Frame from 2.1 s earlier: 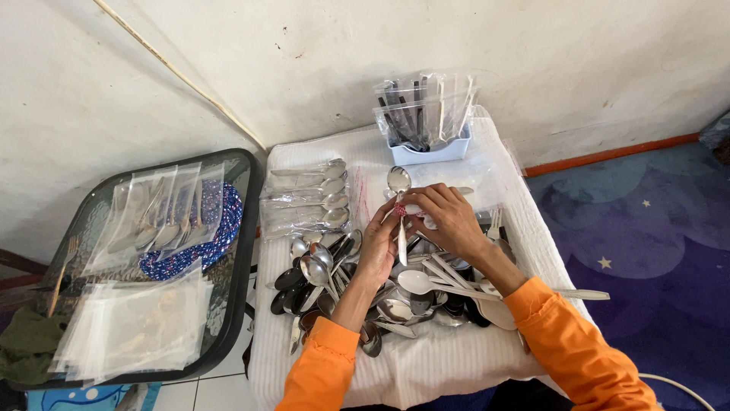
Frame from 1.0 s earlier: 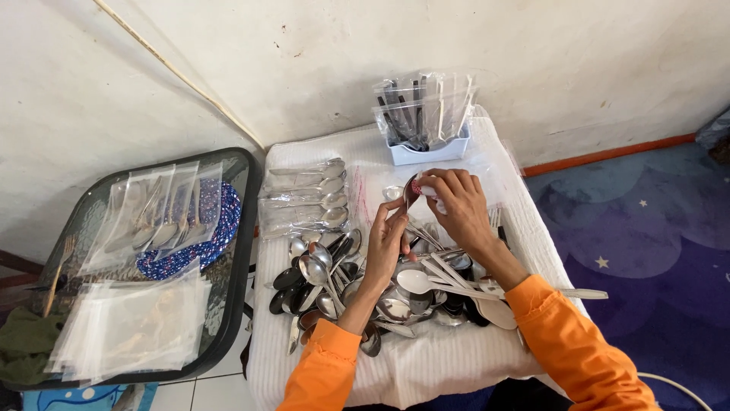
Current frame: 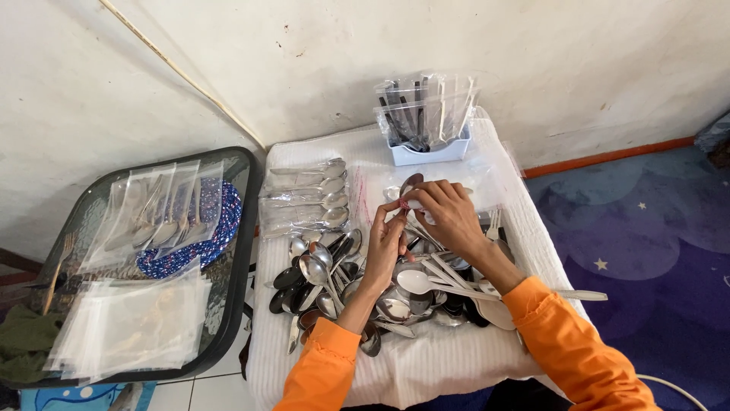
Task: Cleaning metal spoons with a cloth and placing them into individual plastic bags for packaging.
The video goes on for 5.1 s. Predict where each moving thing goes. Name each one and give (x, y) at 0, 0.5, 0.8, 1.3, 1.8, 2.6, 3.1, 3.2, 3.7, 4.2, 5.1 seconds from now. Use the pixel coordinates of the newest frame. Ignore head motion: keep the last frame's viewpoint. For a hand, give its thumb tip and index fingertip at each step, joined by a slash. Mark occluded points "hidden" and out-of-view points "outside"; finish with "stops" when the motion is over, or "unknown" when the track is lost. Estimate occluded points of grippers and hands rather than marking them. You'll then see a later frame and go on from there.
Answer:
metal spoon: (403, 215) (403, 214) (403, 214) (401, 214) (403, 215) (406, 216) (407, 218) (408, 215) (409, 215) (408, 215) (385, 209)
red and white checkered cloth: (415, 207) (414, 206) (418, 201) (413, 204) (416, 200) (416, 205) (419, 200) (423, 194) (424, 192) (423, 191) (400, 239)
left hand: (402, 221)/(404, 207) (404, 221)/(405, 207) (404, 221)/(406, 208) (402, 220)/(402, 207) (406, 220)/(406, 205) (406, 222)/(407, 207) (407, 224)/(408, 209) (407, 222)/(408, 207) (407, 224)/(408, 209) (407, 223)/(408, 209) (365, 205)/(381, 194)
right hand: (418, 208)/(407, 197) (418, 208)/(406, 196) (421, 205)/(411, 193) (416, 207)/(403, 197) (419, 203)/(406, 191) (418, 206)/(406, 196) (421, 201)/(409, 191) (427, 195)/(415, 183) (425, 194)/(415, 181) (424, 195)/(413, 181) (396, 247)/(387, 234)

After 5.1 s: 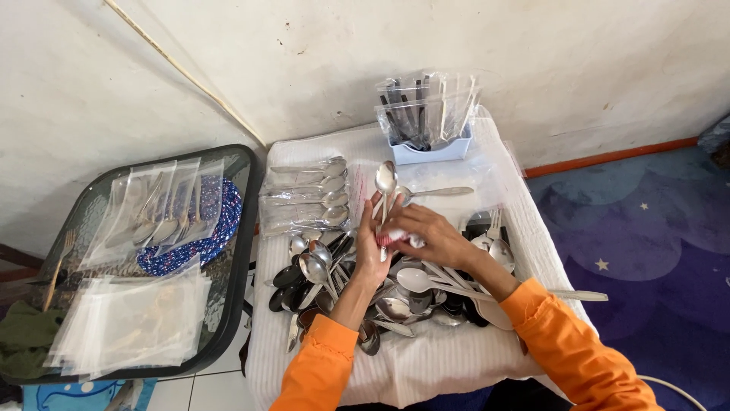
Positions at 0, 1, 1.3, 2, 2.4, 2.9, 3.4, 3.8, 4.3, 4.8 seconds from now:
metal spoon: (384, 208) (410, 221) (409, 222) (391, 210) (391, 210) (409, 223) stops
red and white checkered cloth: (399, 237) (427, 189) (422, 197) (403, 228) (402, 229) (423, 192) stops
left hand: (364, 204)/(380, 192) (413, 220)/(412, 200) (412, 219)/(410, 200) (370, 205)/(387, 195) (376, 206)/(388, 196) (412, 222)/(409, 200) stops
right hand: (395, 245)/(386, 233) (430, 194)/(418, 179) (422, 200)/(410, 188) (397, 232)/(388, 221) (394, 237)/(386, 222) (425, 196)/(413, 184) (429, 193)/(418, 178) (428, 193)/(416, 178) (429, 193)/(418, 179) (423, 197)/(414, 183)

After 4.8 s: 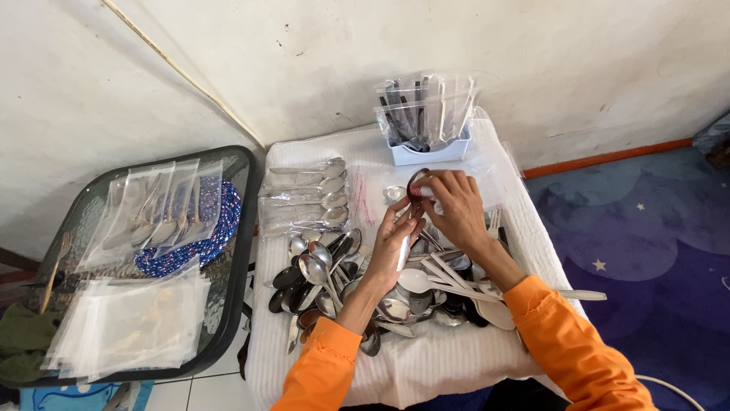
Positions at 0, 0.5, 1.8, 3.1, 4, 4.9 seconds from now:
metal spoon: (409, 219) (410, 217) (388, 208) (389, 207) (400, 181) (412, 174)
metal spoon: (395, 193) (395, 193) (395, 193) (395, 193) (395, 193) (416, 206)
red and white checkered cloth: (427, 194) (423, 199) (404, 231) (427, 223) (430, 245) (430, 245)
clear plastic zip bag: (482, 186) (482, 186) (482, 186) (482, 186) (482, 186) (431, 203)
left hand: (414, 221)/(410, 198) (413, 221)/(409, 196) (371, 202)/(385, 190) (387, 207)/(388, 192) (380, 201)/(375, 184) (389, 212)/(379, 200)
right hand: (425, 197)/(416, 184) (422, 202)/(413, 191) (400, 239)/(393, 224) (416, 222)/(408, 210) (423, 192)/(420, 191) (438, 187)/(433, 186)

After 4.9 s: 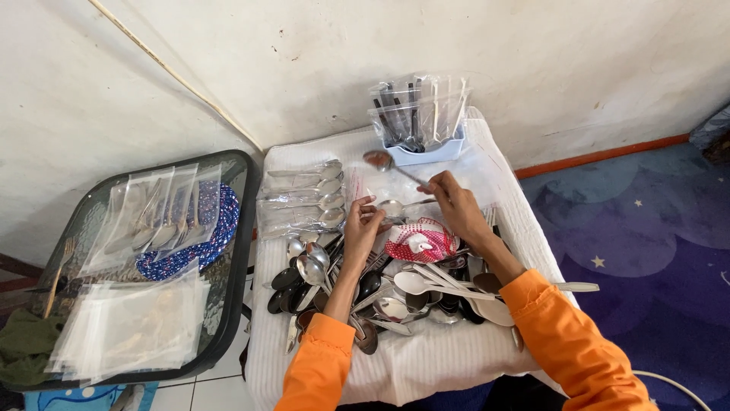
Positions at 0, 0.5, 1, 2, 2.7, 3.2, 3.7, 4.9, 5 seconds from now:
metal spoon: (405, 174) (441, 145) (419, 170) (414, 221) (444, 162) (449, 176) (441, 184) (407, 213) (404, 211)
metal spoon: (411, 205) (341, 165) (401, 188) (379, 264) (385, 260) stops
clear plastic zip bag: (424, 202) (351, 155) (428, 177) (387, 239) stops
left hand: (384, 212)/(374, 201) (326, 196)/(316, 192) (363, 197)/(357, 191) (387, 203)/(387, 190) (397, 205)/(398, 199) (403, 209)/(403, 203) (409, 214)/(409, 210) (406, 224)/(405, 219) (405, 221)/(404, 216)
right hand: (431, 186)/(427, 185) (459, 168)/(440, 166) (443, 172)/(433, 187) (406, 233)/(408, 239) (488, 151)/(469, 156) (492, 151)/(471, 162) (480, 153)/(464, 162) (424, 198)/(428, 193) (425, 188)/(423, 182)

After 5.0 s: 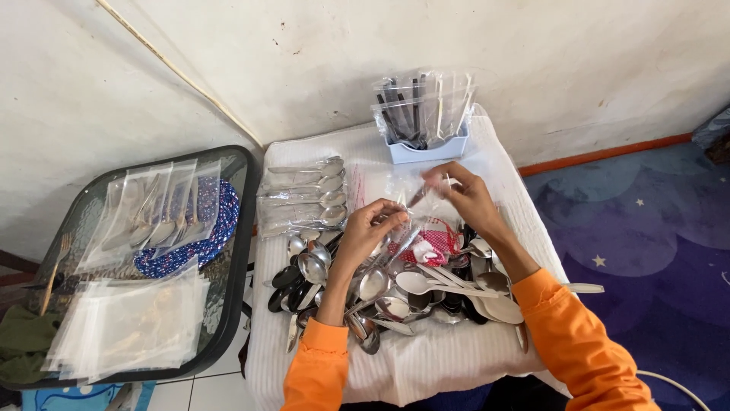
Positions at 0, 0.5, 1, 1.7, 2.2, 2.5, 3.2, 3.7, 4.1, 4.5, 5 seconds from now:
metal spoon: (406, 209) (384, 196) (384, 242) (387, 237) (389, 236) (387, 236) (366, 223) (301, 199) (303, 206) stops
metal spoon: (391, 259) (392, 250) (405, 242) (405, 237) (406, 236) (405, 236) (379, 219) (303, 189) (304, 196) stops
clear plastic zip bag: (395, 239) (390, 235) (393, 235) (396, 232) (397, 232) (395, 232) (369, 217) (298, 196) (302, 201) stops
left hand: (407, 219)/(406, 214) (385, 198)/(384, 194) (384, 196)/(382, 186) (379, 194)/(385, 193) (378, 199)/(384, 197) (372, 198)/(375, 199) (352, 189)/(347, 187) (268, 198)/(270, 207) (270, 193)/(265, 202) (311, 185)/(269, 189) (353, 233)/(361, 226)
right hand: (427, 186)/(425, 180) (406, 213)/(401, 200) (411, 208)/(397, 190) (424, 190)/(412, 178) (421, 194)/(411, 198) (412, 202)/(407, 208) (415, 199)/(405, 190) (390, 238)/(383, 227) (378, 269)/(376, 257) (379, 262)/(379, 249) (389, 244)/(391, 240)

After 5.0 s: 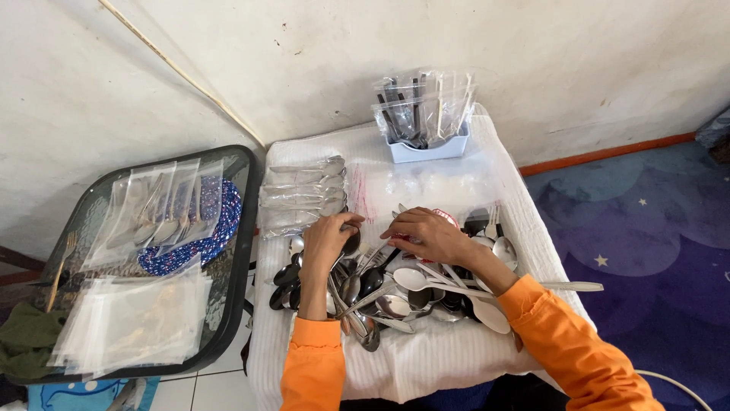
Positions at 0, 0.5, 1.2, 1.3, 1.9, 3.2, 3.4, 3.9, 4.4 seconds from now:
red and white checkered cloth: (443, 221) (443, 221) (443, 221) (443, 221) (417, 250) (416, 208) (434, 187) (433, 188) (428, 189)
metal spoon: (343, 251) (363, 242) (397, 208) (397, 207) (372, 197) (400, 204) (405, 211) stops
left hand: (354, 232)/(362, 225) (383, 221)/(388, 211) (389, 211)/(405, 208) (388, 210)/(401, 206) (373, 200)/(378, 191) (399, 213)/(404, 210) stops
right hand: (390, 243)/(392, 239) (389, 240)/(394, 229) (414, 190)/(410, 192) (407, 191)/(406, 192) (408, 254)/(411, 233) (411, 209)/(397, 195) (431, 182)/(425, 168) (423, 199)/(418, 169) (427, 195)/(418, 170)

